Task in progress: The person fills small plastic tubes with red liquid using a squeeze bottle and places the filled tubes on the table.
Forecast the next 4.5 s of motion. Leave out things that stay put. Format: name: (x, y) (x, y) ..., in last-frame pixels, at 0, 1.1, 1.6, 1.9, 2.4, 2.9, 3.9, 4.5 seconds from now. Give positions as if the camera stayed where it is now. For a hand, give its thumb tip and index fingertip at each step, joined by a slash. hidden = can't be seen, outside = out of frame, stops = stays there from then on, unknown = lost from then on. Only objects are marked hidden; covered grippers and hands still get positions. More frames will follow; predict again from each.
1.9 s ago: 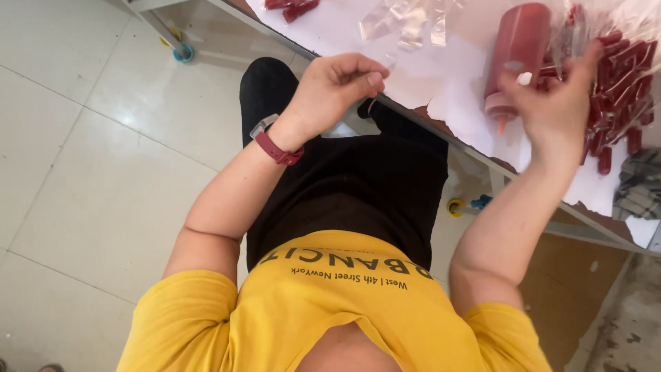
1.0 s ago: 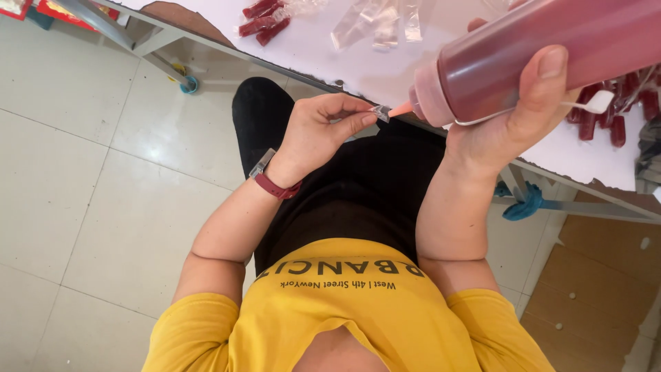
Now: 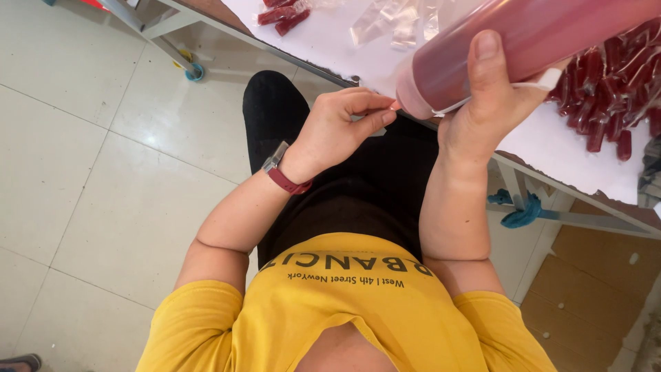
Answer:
squeeze bottle of red liquid: (511, 39) (478, 41) (465, 44) (460, 46) (466, 46) (461, 47) (448, 43) (456, 45)
small clear plastic tube: (384, 112) (357, 157) (354, 154) (362, 151) (371, 143) (376, 137) stops
left hand: (391, 116)/(394, 104) (393, 119)/(386, 64) (391, 127)/(379, 80) (397, 132)/(402, 77) (394, 127)/(398, 73) (390, 127)/(398, 78) stops
right hand: (490, 46)/(554, 10) (495, 34)/(486, 8) (495, 36)/(464, 27) (474, 36)/(446, 29) (483, 35)/(461, 26) (466, 43)/(473, 15) (437, 43)/outside (446, 43)/outside

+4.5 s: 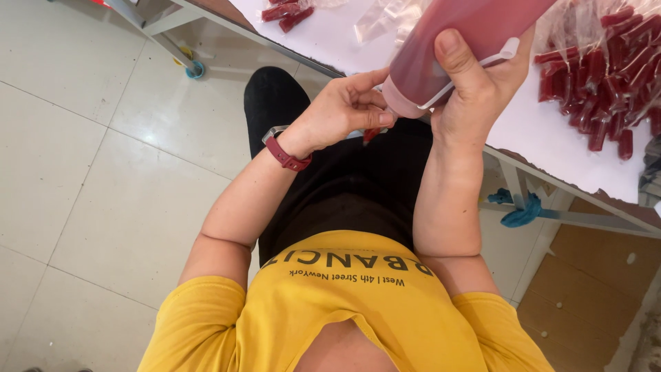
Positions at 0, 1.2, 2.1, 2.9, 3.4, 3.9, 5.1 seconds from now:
squeeze bottle of red liquid: (460, 39) (477, 34) (513, 28) stops
small clear plastic tube: (373, 132) (378, 129) outside stops
small clear plastic tube: hidden hidden hidden hidden hidden (387, 21) (369, 51)
left hand: (388, 119)/(401, 71) (395, 113)/(406, 66) (372, 14)/(361, 10) unknown
right hand: (449, 37)/outside (507, 10)/outside (520, 70)/(607, 33) (607, 62)/outside (558, 45)/(629, 23) (363, 51)/(366, 27) (379, 45)/(388, 48)

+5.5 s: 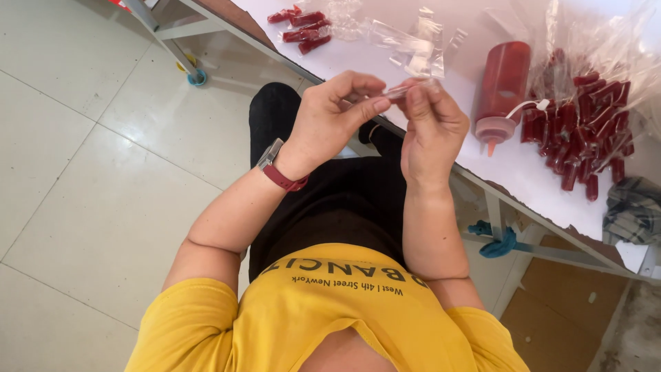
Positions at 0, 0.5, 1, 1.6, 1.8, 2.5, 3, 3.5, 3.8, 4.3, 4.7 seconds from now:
small clear plastic tube: (401, 91) (413, 91) (413, 92) (414, 106) (417, 100) (419, 97) (383, 117) (385, 109) (398, 107) (463, 121) (356, 143)
left hand: (382, 103)/(379, 91) (385, 104)/(388, 105) (386, 107)/(385, 105) (390, 116)/(396, 107) (384, 107)/(393, 99) (387, 103)/(401, 99) (376, 121)/(389, 93) (389, 113)/(393, 108) (393, 135)/(397, 129) (367, 172)/(375, 156) (375, 107)/(381, 107)
right hand: (416, 92)/(412, 80) (430, 91)/(429, 78) (435, 89)/(433, 92) (425, 100)/(414, 91) (440, 97)/(427, 92) (436, 87)/(441, 88) (396, 98)/(407, 91) (382, 109)/(391, 89) (413, 91)/(412, 86) (565, 80)/(552, 75) (447, 136)/(470, 118)

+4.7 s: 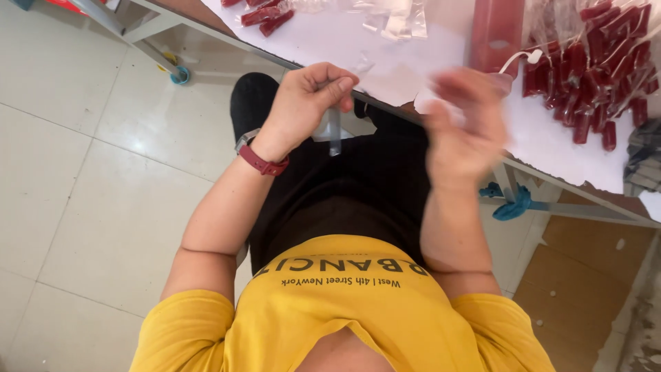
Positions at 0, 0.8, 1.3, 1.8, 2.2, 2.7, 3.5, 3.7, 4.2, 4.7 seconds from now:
squeeze bottle of red liquid: (497, 37) (535, 28) (550, 54) (460, 26) (441, 35) (439, 36) (453, 37) (456, 37) (454, 41) (446, 45)
small clear plastic tube: (335, 124) (367, 94) (372, 113) (372, 108) (367, 127) (348, 152) (344, 150) (360, 149) (359, 138) (361, 135)
left hand: (348, 81)/(356, 80) (360, 103)/(365, 96) (374, 120)/(375, 110) (378, 111)/(380, 98) (380, 113)/(371, 80) (380, 119)/(378, 64) (384, 113)/(383, 71) (384, 118)/(381, 62) (381, 120)/(376, 62) (376, 123)/(381, 72)
right hand: (428, 101)/(451, 76) (538, 24)/outside (579, 66)/(578, 17) (447, 26)/outside (459, 14)/outside (454, 23)/outside (469, 21)/outside (474, 21)/outside (477, 24)/outside (435, 44)/(491, 0)

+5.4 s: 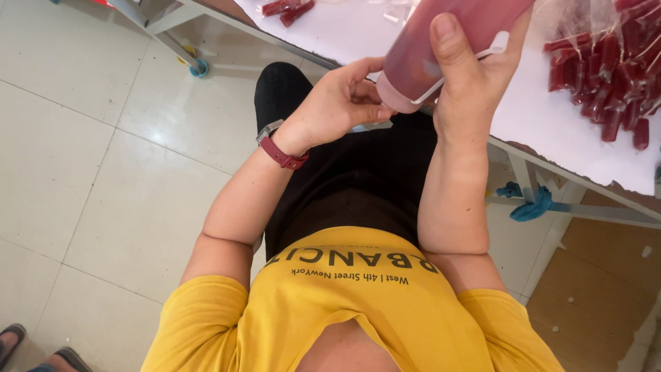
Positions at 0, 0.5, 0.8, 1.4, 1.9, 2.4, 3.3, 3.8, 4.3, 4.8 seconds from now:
squeeze bottle of red liquid: (449, 36) (458, 37) (459, 37) (460, 36) (459, 33) (465, 32) (585, 268) (606, 36) (546, 18) (546, 18)
small clear plastic tube: (380, 120) (378, 130) (379, 129) (380, 131) (379, 132) (383, 135) hidden hidden hidden hidden
left hand: (386, 115)/(395, 65) (389, 120)/(402, 66) (390, 120)/(403, 66) (390, 117)/(403, 61) (392, 115)/(401, 58) (396, 113)/(403, 59) (501, 128)/(521, 89) (320, 244)/(323, 228) (163, 288)/(170, 268) (191, 247)/(202, 231)
right hand: (443, 28)/outside (451, 28)/outside (443, 30)/outside (450, 25)/outside (456, 13)/outside (474, 9)/outside (581, 238)/(584, 244) (581, 118)/(586, 119) (432, 21)/(438, 23) (450, 2)/outside

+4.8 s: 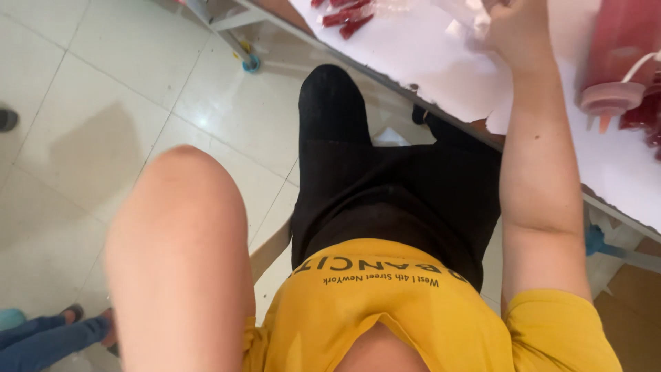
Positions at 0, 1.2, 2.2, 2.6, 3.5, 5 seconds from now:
small clear plastic tube: (470, 19) (409, 12) (412, 75) (381, 43) (414, 48) (436, 73)
left hand: (210, 221)/(222, 207) outside (401, 76)/(391, 70) (363, 44)/(357, 47) (399, 68)/(405, 72) (410, 125)/(425, 74)
right hand: outside (429, 20)/(428, 7) (427, 64)/(431, 64) (396, 59)/(396, 46) (439, 22)/(433, 22) (488, 17)/(508, 19)

